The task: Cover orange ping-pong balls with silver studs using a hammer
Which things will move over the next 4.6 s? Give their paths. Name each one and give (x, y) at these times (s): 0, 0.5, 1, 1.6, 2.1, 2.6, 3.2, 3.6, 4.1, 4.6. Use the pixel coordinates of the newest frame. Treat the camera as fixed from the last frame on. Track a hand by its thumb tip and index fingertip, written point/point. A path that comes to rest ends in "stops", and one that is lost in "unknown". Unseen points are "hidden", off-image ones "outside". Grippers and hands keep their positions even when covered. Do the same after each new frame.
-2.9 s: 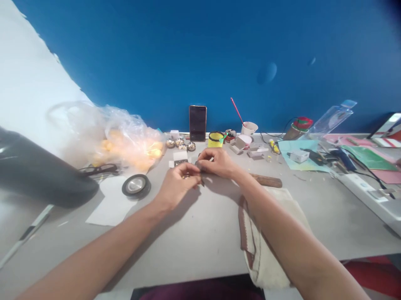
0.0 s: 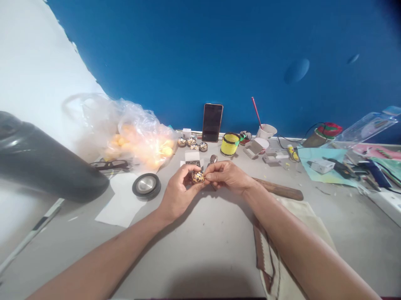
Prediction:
claw hammer with wooden handle: (254, 182) (254, 182) (254, 182) (254, 182) (254, 182) (247, 164) (252, 172) (256, 175) (258, 174) (255, 180)
orange ping-pong ball partly covered in silver studs: (198, 178) (198, 177) (196, 176) (197, 177) (196, 176) (195, 177) (198, 179) (197, 179) (185, 173) (184, 173)
left hand: (207, 183)/(200, 173) (207, 182)/(199, 173) (202, 179)/(197, 173) (204, 181)/(197, 174) (199, 176)/(197, 171) (202, 183)/(199, 171) (205, 184)/(203, 175) (207, 186)/(203, 177) (193, 175)/(190, 167) (192, 175)/(187, 167)
right hand: (205, 178)/(205, 179) (204, 178)/(204, 178) (201, 175)/(203, 176) (200, 176)/(203, 173) (218, 178)/(219, 168) (217, 163)/(226, 169) (211, 167)/(219, 168) (211, 168)/(220, 170) (223, 169)/(222, 165) (214, 164)/(212, 164)

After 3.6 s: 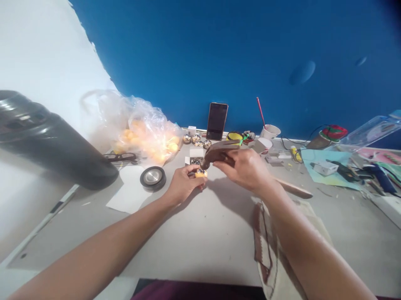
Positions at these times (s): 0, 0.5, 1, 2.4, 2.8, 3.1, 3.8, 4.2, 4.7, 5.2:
orange ping-pong ball partly covered in silver studs: (200, 174) (190, 168) (189, 168) (194, 178) (195, 180) (195, 181) (200, 174) (201, 175) (201, 173) (204, 175)
left hand: (210, 181)/(207, 173) (197, 170)/(194, 163) (197, 170)/(192, 162) (205, 171)/(202, 177) (205, 175)/(201, 181) (206, 176)/(202, 183) (209, 181)/(206, 169) (209, 180)/(206, 169) (209, 179)/(205, 167) (212, 181)/(205, 170)
right hand: (215, 164)/(223, 166) (226, 166)/(225, 162) (217, 161)/(216, 161) (207, 171)/(206, 175) (207, 177)/(204, 179) (208, 177)/(207, 179) (213, 172)/(214, 170) (214, 172)/(214, 170) (214, 173)/(214, 171) (211, 176)/(213, 175)

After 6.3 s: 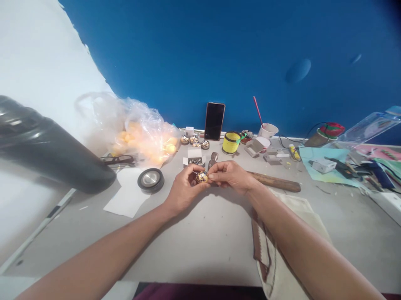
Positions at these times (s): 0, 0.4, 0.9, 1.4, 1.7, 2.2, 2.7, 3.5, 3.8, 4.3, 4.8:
claw hammer with wooden handle: (254, 177) (254, 177) (254, 177) (254, 177) (253, 177) (249, 169) (249, 175) (252, 171) (258, 170) (252, 178) (253, 178)
orange ping-pong ball partly covered in silver studs: (202, 178) (201, 177) (200, 176) (203, 175) (200, 176) (198, 173) (197, 176) (205, 181) (202, 178) (193, 171) (190, 168)
left hand: (210, 183)/(204, 174) (209, 182)/(202, 173) (210, 180)/(201, 172) (209, 179)/(202, 171) (203, 174)/(201, 170) (205, 179)/(199, 170) (206, 179)/(197, 171) (208, 187)/(203, 176) (207, 187)/(204, 175) (201, 174)/(195, 168) (193, 164)/(191, 170)
right hand: (208, 179)/(209, 177) (207, 179)/(209, 178) (206, 177)/(208, 176) (214, 164)/(220, 168) (224, 174)/(226, 166) (218, 164)/(225, 164) (215, 168)/(222, 167) (221, 162)/(231, 161) (227, 169)/(228, 167) (221, 167)/(223, 167) (195, 158)/(194, 159)

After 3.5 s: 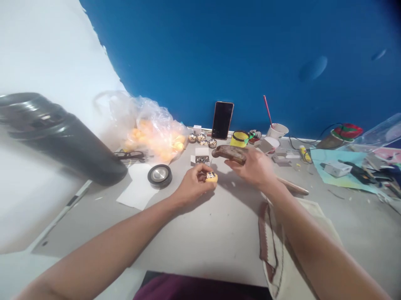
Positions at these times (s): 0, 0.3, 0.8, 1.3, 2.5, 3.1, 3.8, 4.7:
orange ping-pong ball partly covered in silver studs: (211, 178) (208, 175) (200, 168) (197, 165) (198, 164) (201, 175) (199, 176) (206, 171)
left hand: (215, 184)/(209, 174) (214, 184)/(211, 173) (207, 171)/(202, 166) (200, 161)/(198, 167) (201, 160)/(199, 169) (210, 168)/(207, 171) (212, 174)/(206, 177) (215, 177)/(211, 164)
right hand: (228, 160)/(237, 160) (233, 168)/(235, 166) (228, 165)/(229, 166) (201, 155)/(200, 157) (201, 159)/(201, 159) (214, 167)/(211, 171) (211, 176)/(208, 176) (216, 170)/(217, 170)

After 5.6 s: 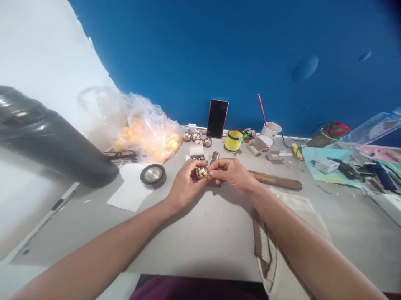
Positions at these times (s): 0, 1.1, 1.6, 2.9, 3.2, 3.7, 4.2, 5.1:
claw hammer with wooden handle: (254, 176) (254, 176) (254, 176) (255, 175) (257, 172) (248, 167) (246, 173) (259, 172)
left hand: (213, 176)/(207, 168) (211, 176)/(206, 170) (208, 177)/(205, 171) (202, 168)/(205, 163) (204, 174)/(202, 161) (207, 176)/(203, 166) (206, 176)/(204, 169) (208, 176)/(205, 165)
right hand: (207, 175)/(209, 173) (208, 175)/(209, 175) (208, 176)/(208, 176) (225, 173)/(228, 169) (224, 160)/(229, 164) (215, 164)/(222, 160) (213, 167)/(220, 164) (227, 161)/(231, 161)

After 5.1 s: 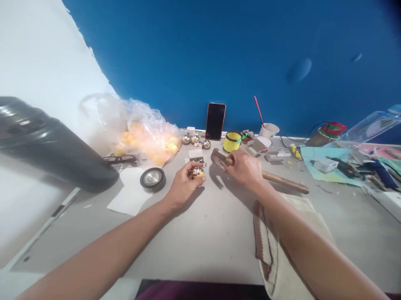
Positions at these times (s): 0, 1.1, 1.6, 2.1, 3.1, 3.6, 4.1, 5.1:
orange ping-pong ball partly covered in silver studs: (198, 173) (187, 168) (189, 168) (190, 167) (205, 174) stops
left hand: (207, 178)/(204, 167) (191, 166)/(190, 163) (193, 165)/(191, 164) (193, 164)/(192, 163) (213, 179)/(206, 168) (212, 180)/(205, 169) stops
right hand: (226, 163)/(231, 162) (196, 159)/(194, 160) (197, 158)/(194, 159) (200, 155)/(199, 157) (216, 164)/(218, 171) (211, 176)/(211, 174) stops

